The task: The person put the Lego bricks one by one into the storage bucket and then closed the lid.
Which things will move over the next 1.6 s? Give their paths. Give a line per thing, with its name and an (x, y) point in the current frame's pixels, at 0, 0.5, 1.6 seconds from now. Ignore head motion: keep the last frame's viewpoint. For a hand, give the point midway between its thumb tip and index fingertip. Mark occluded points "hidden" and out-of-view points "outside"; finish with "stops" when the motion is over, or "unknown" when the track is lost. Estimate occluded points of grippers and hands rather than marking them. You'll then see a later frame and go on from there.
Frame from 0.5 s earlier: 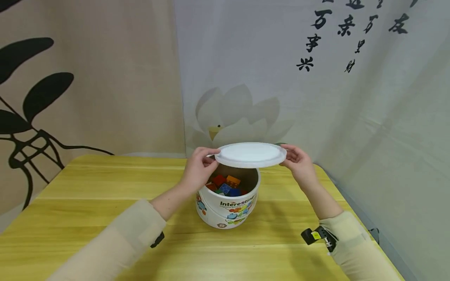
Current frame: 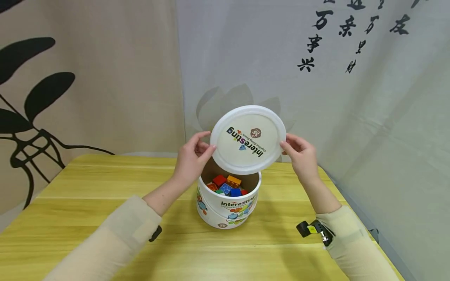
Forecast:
round white plastic lid: (248, 140) (236, 153) (230, 171)
left hand: (210, 141) (200, 143) (198, 161)
right hand: (276, 139) (261, 147) (251, 168)

